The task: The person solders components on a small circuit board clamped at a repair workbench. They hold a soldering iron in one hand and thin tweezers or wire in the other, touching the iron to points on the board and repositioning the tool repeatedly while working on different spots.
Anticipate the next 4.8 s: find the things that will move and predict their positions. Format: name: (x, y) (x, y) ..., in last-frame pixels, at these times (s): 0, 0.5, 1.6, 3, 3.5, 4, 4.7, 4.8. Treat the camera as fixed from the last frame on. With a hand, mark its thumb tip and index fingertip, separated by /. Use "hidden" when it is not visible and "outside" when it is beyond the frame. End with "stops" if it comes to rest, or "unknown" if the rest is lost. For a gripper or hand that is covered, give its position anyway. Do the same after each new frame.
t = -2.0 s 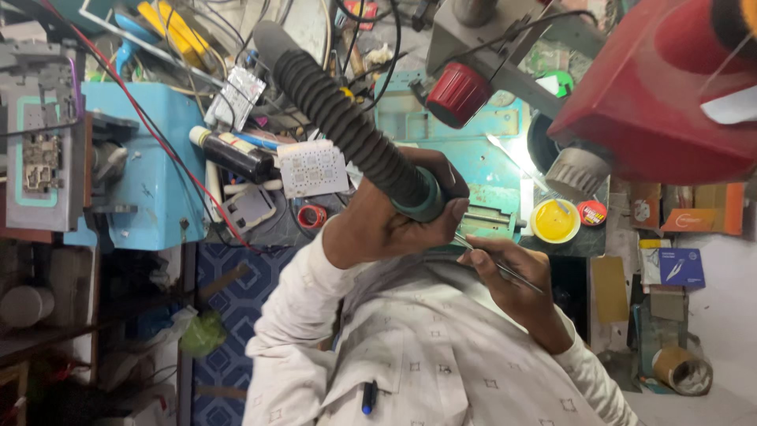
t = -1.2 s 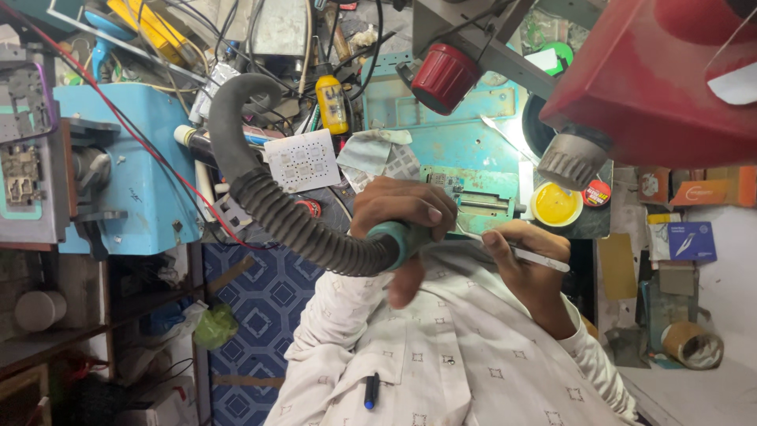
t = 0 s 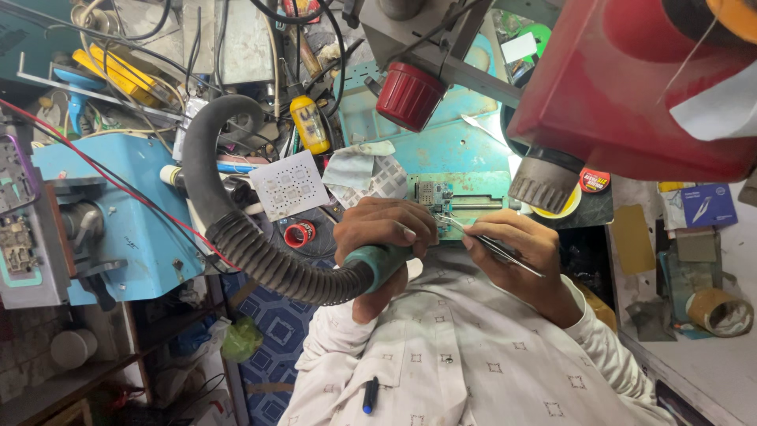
left hand: (362, 324)/(405, 235) (371, 323)/(410, 226) (355, 322)/(402, 232) (356, 312)/(399, 225) (351, 316)/(395, 227) stops

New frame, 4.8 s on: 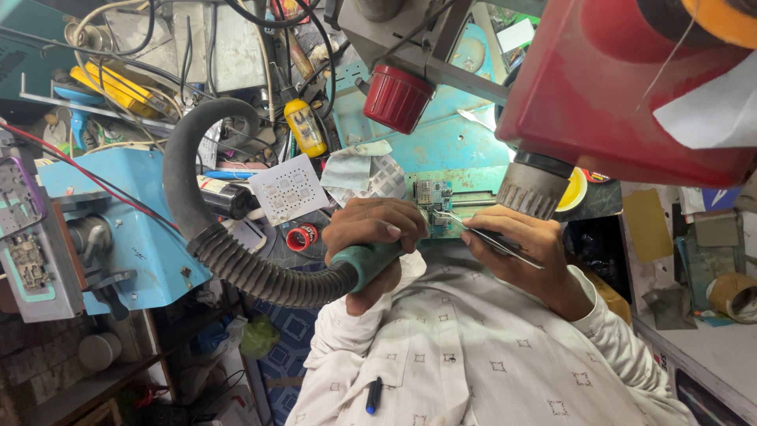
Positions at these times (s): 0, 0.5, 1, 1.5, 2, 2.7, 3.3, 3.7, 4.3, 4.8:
teal hot air gun with ribbed hose: (356, 267) (355, 269) (354, 269) (349, 269) (349, 268) (340, 270) (339, 270) (339, 269) (344, 271) (347, 272)
curved metal tweezers: (491, 240) (490, 240) (490, 240) (490, 237) (499, 226) (478, 231) (476, 231) (477, 231) (494, 228) (494, 238)
left hand: (349, 318)/(387, 229) (346, 321)/(386, 230) (346, 320)/(385, 229) (346, 319)/(384, 229) (345, 318)/(383, 228) (333, 321)/(373, 231) (331, 321)/(372, 231) (331, 322)/(372, 231) (335, 321)/(379, 233) (338, 322)/(382, 233)
right hand: (466, 235)/(469, 220) (466, 235)/(469, 220) (466, 235)/(469, 220) (469, 234)/(474, 218) (466, 224)/(475, 211) (443, 224)/(453, 217) (442, 224)/(452, 216) (442, 224)/(451, 216) (461, 219)/(469, 213) (461, 228)/(470, 219)

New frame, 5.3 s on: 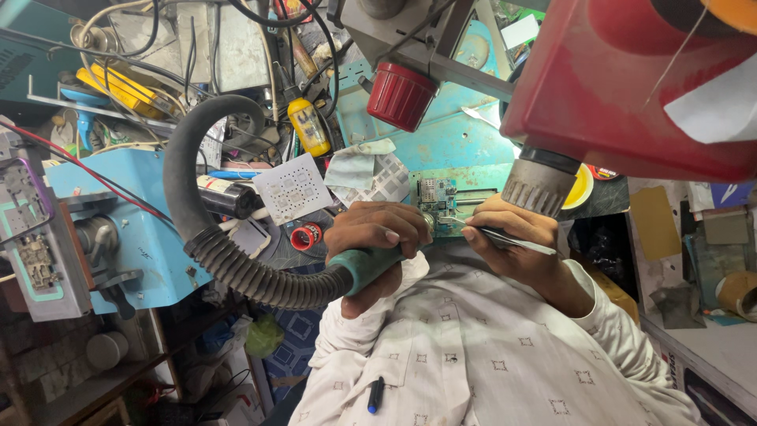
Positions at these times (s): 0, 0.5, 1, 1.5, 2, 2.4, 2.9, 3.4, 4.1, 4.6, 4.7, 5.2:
right hand: (465, 227)/(474, 219) (466, 226)/(474, 219) (465, 225)/(474, 217) (465, 225)/(474, 218) (465, 226)/(474, 219) (467, 227)/(477, 219) (464, 231)/(475, 223) (464, 229)/(474, 221) (464, 228)/(474, 220) (467, 230)/(476, 222) (468, 229)/(478, 221) (474, 244)/(487, 220)

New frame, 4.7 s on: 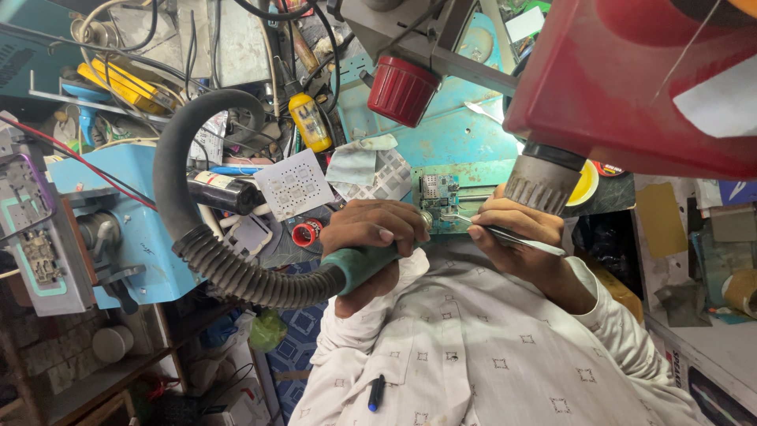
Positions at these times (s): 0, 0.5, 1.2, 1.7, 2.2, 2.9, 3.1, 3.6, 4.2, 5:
curved metal tweezers: (506, 234) (510, 237) (509, 235) (504, 233) (500, 233) (499, 233) (499, 233) (498, 232) (508, 229) (486, 267)
right hand: (471, 227)/(481, 218) (477, 241)/(490, 217) (478, 225)/(488, 214) (474, 226)/(486, 214) (472, 224)/(483, 213) (471, 225)/(482, 213) (470, 225)/(481, 213) (471, 223)/(481, 212) (480, 222)/(488, 210) (458, 257)/(467, 248)

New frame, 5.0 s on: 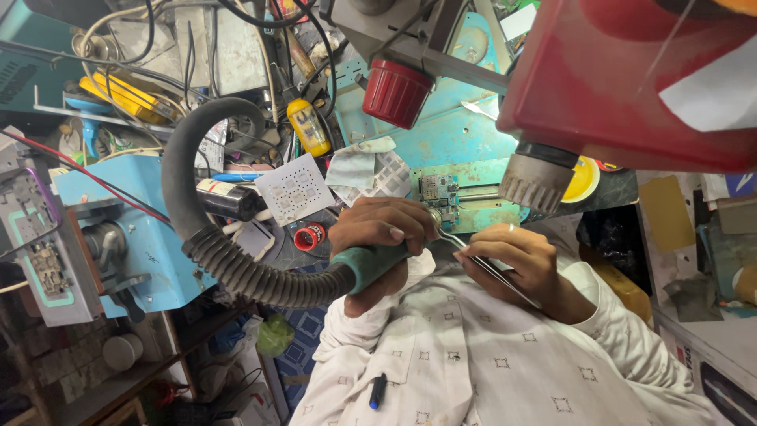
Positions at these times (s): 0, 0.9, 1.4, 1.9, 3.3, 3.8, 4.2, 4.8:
teal hot air gun with ribbed hose: (356, 270) (347, 271) (346, 268) (353, 266) (378, 255) (384, 252) stops
curved metal tweezers: (488, 266) (486, 274) (471, 265) (487, 264) (492, 271) (493, 263) stops
left hand: (348, 321)/(391, 231) (338, 323)/(387, 231) (334, 320)/(390, 232) (343, 316)/(394, 229) (375, 308)/(414, 217) (384, 303)/(420, 214) (391, 301)/(424, 215) (396, 299)/(425, 213)
right hand: (460, 256)/(469, 247) (454, 264)/(471, 255) (446, 268)/(460, 258) (465, 249)/(481, 246) (476, 271)/(476, 247) (478, 256)/(487, 250) (474, 253)/(482, 248) (474, 255)/(479, 251)

